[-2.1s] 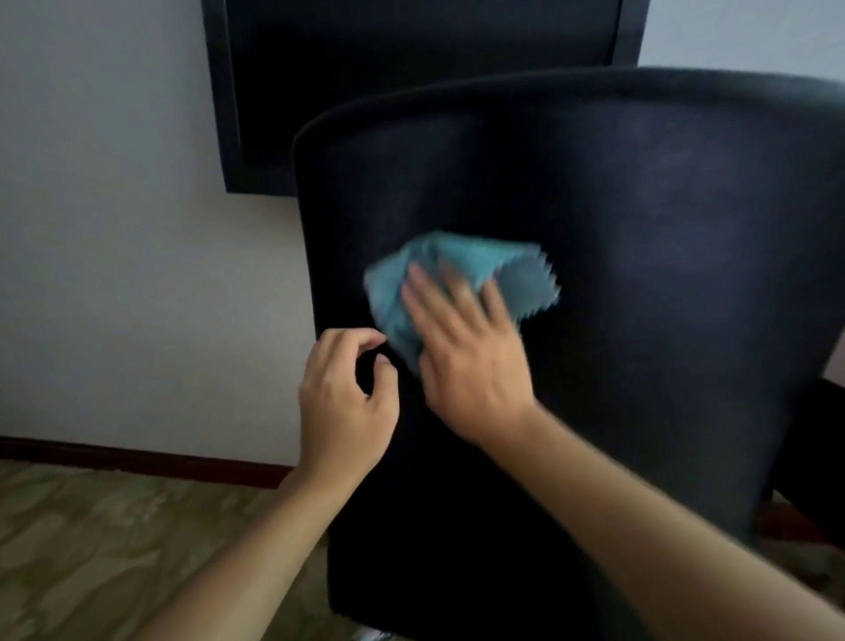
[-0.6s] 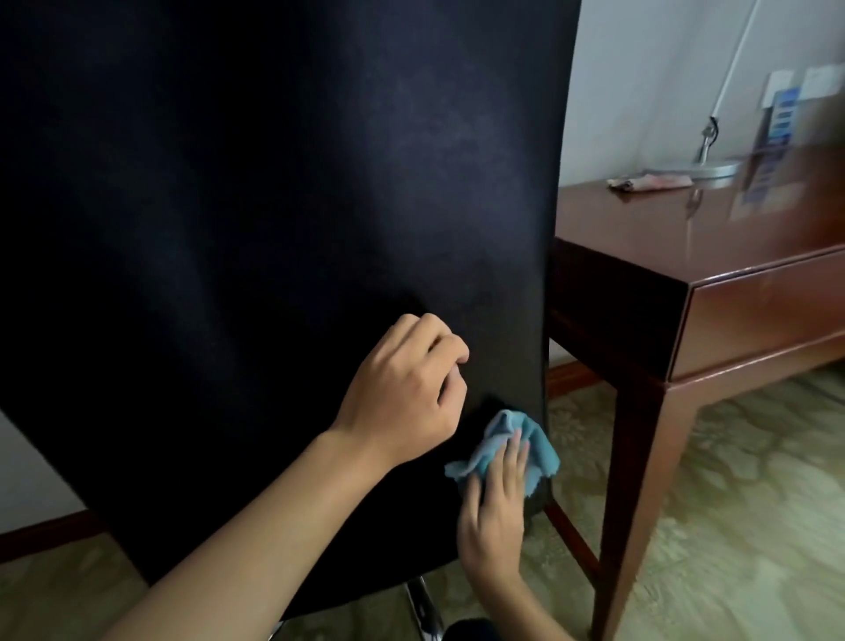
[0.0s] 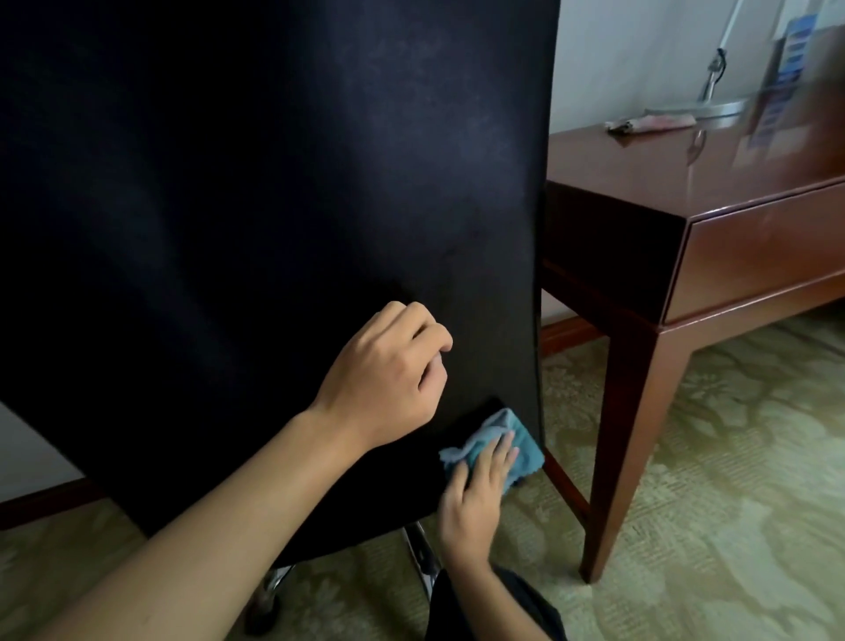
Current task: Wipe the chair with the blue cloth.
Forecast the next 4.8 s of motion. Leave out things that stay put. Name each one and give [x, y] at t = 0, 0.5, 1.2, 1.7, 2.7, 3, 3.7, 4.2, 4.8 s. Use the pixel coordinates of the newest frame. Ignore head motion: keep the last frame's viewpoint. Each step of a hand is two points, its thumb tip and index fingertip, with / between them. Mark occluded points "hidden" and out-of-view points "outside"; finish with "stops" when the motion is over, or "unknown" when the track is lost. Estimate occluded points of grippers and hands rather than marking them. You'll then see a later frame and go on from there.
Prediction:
blue cloth: [498, 445] [300, 483] outside outside outside [78, 15] [505, 367] [495, 386] [489, 138]
left hand: [428, 354]/[436, 348] [238, 437]/[248, 436] outside outside outside [17, 112]/outside [466, 407]/[495, 384] [439, 435]/[478, 386] [422, 104]/[424, 95]
right hand: [466, 457]/[506, 432] [262, 561]/[237, 513] outside outside [9, 283]/outside [87, 157]/outside [446, 408]/[467, 367] [497, 408]/[481, 374] [488, 135]/[464, 91]

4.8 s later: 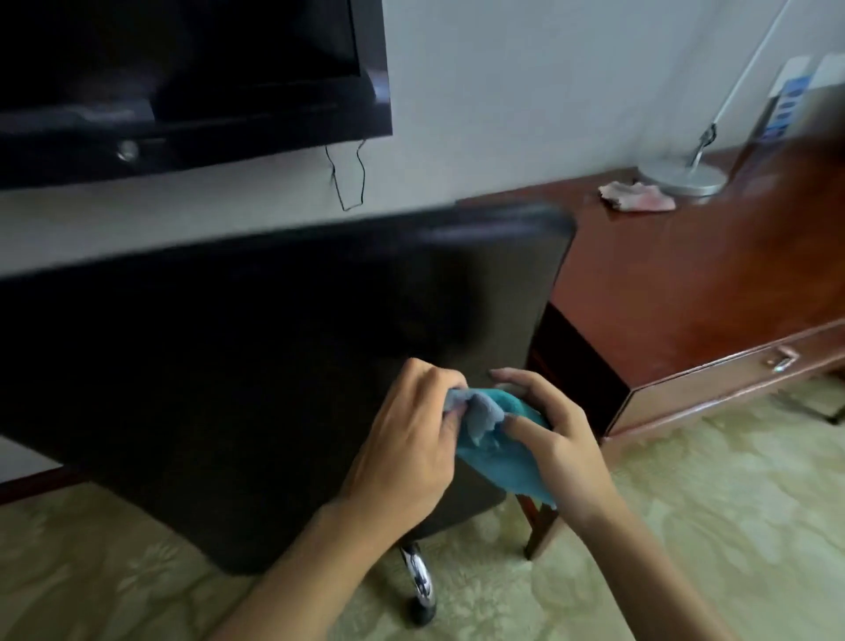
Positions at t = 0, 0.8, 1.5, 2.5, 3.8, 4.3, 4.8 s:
blue cloth: [499, 439] hidden outside outside [672, 15] [660, 28] [667, 88]

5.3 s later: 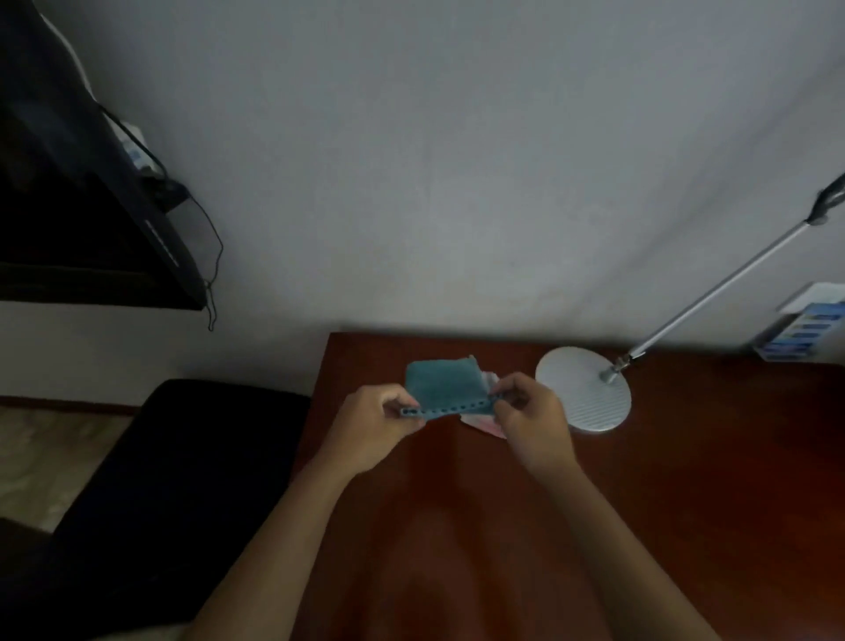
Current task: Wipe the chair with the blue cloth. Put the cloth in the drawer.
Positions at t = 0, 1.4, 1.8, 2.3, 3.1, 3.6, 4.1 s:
blue cloth: [446, 387] [450, 527] [426, 410] [413, 389] stops
pink and grey cloth: [483, 420] [483, 420] [483, 420] [490, 398] [481, 407] stops
left hand: [421, 421]/[418, 414] [432, 517]/[426, 522] [409, 394]/[402, 401] [395, 433]/[392, 429] outside outside outside
right hand: [499, 409]/[487, 399] [478, 531]/[475, 525] [450, 408]/[450, 403] [473, 419]/[474, 396] outside outside outside

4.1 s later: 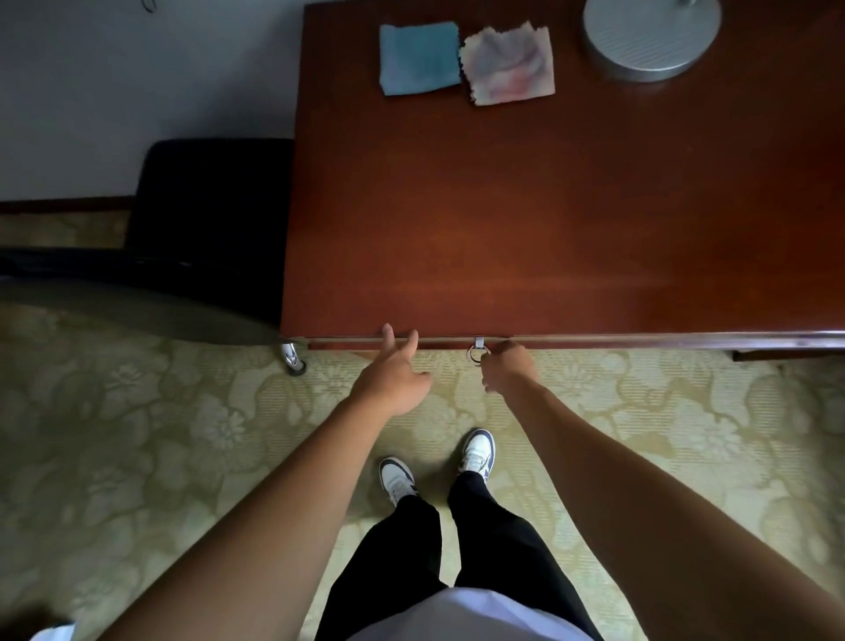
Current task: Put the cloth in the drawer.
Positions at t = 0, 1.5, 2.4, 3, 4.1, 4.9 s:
pink and grey cloth: [508, 65] [508, 65] [508, 65] [523, 82] [376, 410] [381, 385]
wooden desk drawer: [478, 344] [485, 419] [486, 405] stops
left hand: [429, 370]/[416, 323] [400, 447]/[404, 453] [467, 81]/[452, 90] [514, 74]/[504, 78] [359, 417]/[338, 409] [417, 97]/[401, 63]
right hand: [490, 360]/[482, 364] [502, 457]/[504, 456] [518, 121]/[531, 75] [560, 108]/[553, 95] [410, 427]/[410, 397] [460, 148]/[464, 136]

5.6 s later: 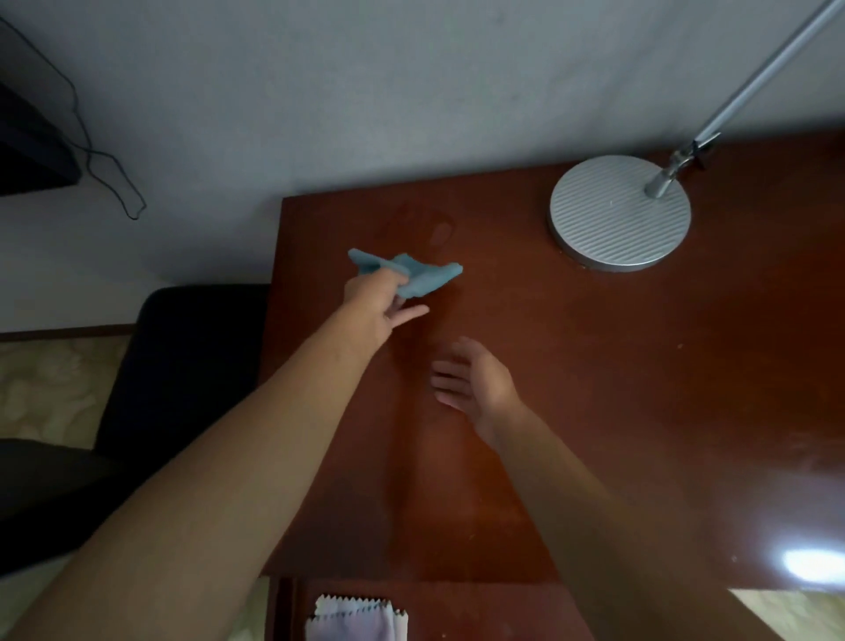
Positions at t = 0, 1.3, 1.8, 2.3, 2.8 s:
blue cloth: [407, 274] outside outside outside hidden
wooden desk drawer: [482, 615] [482, 615] [487, 623] [480, 566] [470, 546]
left hand: [407, 284]/[401, 273] outside outside [386, 620]/[413, 640] [367, 541]/[417, 561]
right hand: [460, 342]/[445, 350] outside outside outside [477, 561]/[466, 559]

